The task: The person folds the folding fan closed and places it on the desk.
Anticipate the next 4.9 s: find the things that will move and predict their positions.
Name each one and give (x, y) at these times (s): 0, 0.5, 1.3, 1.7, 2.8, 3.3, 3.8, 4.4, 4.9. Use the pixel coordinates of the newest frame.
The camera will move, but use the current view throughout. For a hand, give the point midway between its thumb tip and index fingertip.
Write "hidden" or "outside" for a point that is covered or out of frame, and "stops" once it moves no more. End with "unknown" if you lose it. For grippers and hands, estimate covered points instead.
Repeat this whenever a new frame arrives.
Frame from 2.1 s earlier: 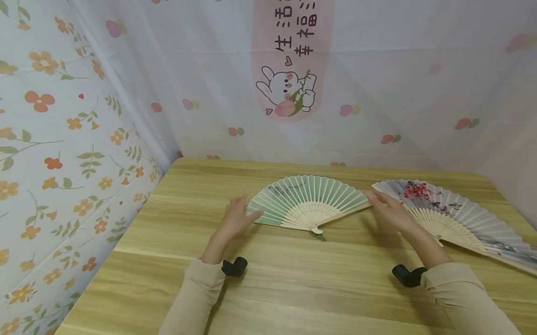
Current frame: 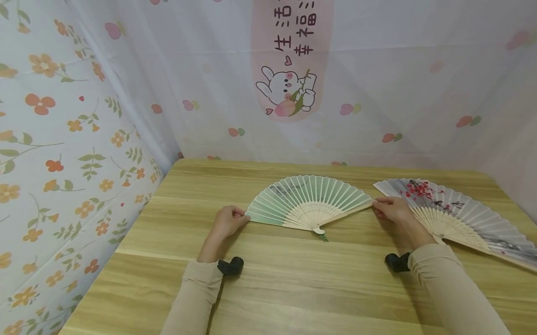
left hand: (249, 218) (247, 217) (246, 216) (247, 216) (246, 214) (248, 211) (249, 210) (249, 207) (249, 204)

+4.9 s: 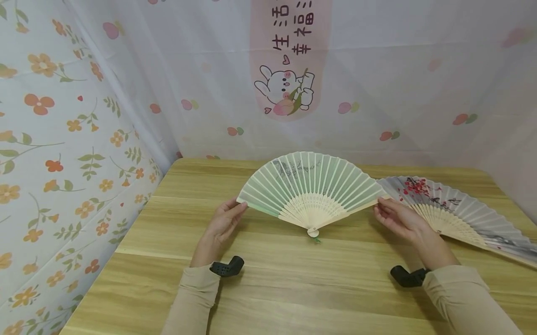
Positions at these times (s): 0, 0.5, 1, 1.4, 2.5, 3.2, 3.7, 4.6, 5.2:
green folding fan: (312, 191) (312, 193) (312, 194) (311, 196) (312, 207) (313, 211) (314, 212) (315, 218) (315, 225)
left hand: (249, 202) (247, 201) (246, 201) (244, 201) (250, 201) (255, 201) (259, 200) (265, 200) (273, 202)
right hand: (385, 201) (385, 201) (388, 203) (387, 204) (386, 207) (383, 205) (383, 206) (373, 202) (369, 206)

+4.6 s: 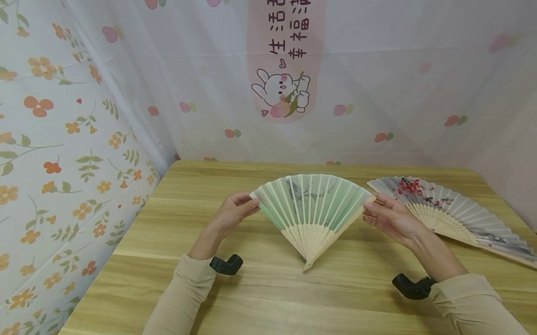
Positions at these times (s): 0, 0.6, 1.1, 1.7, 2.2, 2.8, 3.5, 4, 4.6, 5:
green folding fan: (311, 218) (312, 224) (312, 228) stops
left hand: (262, 201) (270, 202) (273, 205) (274, 209) (277, 210) (280, 204) (283, 205) (285, 206) (287, 204) (288, 201)
right hand: (368, 201) (364, 205) (362, 205) (359, 206) (356, 205) (350, 200) stops

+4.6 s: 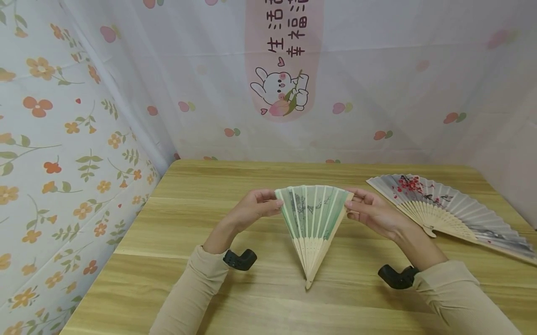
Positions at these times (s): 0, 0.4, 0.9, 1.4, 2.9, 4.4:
left hand: (286, 203) (288, 199) (290, 199) (294, 197) (300, 197) (307, 199)
right hand: (346, 198) (346, 197) (343, 199) (340, 200) (327, 201) (322, 202)

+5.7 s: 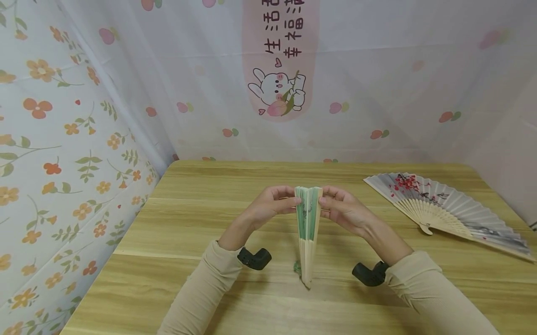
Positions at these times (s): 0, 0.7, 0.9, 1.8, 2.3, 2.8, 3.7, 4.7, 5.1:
green folding fan: (307, 233) (306, 233) (306, 234) (308, 232) (307, 232) (303, 229) (289, 212) (287, 211) (285, 212)
left hand: (303, 201) (302, 201) (301, 202) (304, 201) (304, 200) (302, 194) (288, 177) (284, 180) (282, 183)
right hand: (320, 200) (321, 201) (320, 202) (316, 203) (315, 201) (312, 193) (297, 179) (293, 182) (291, 183)

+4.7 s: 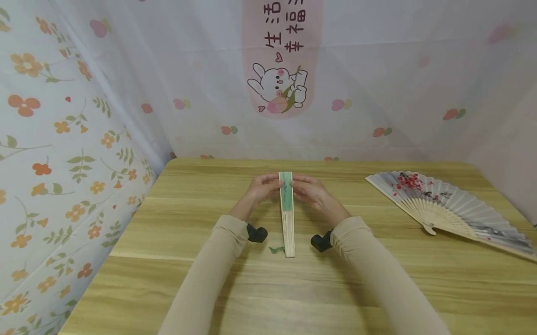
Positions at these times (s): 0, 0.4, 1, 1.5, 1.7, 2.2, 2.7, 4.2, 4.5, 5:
left hand: (284, 179) (282, 182) (281, 186) (282, 187) (281, 189) (280, 191) (279, 189) (330, 208) (354, 213) (379, 216)
right hand: (294, 181) (292, 182) (292, 189) (292, 190) (293, 190) (294, 190) (297, 194) (388, 218) (417, 225) (456, 232)

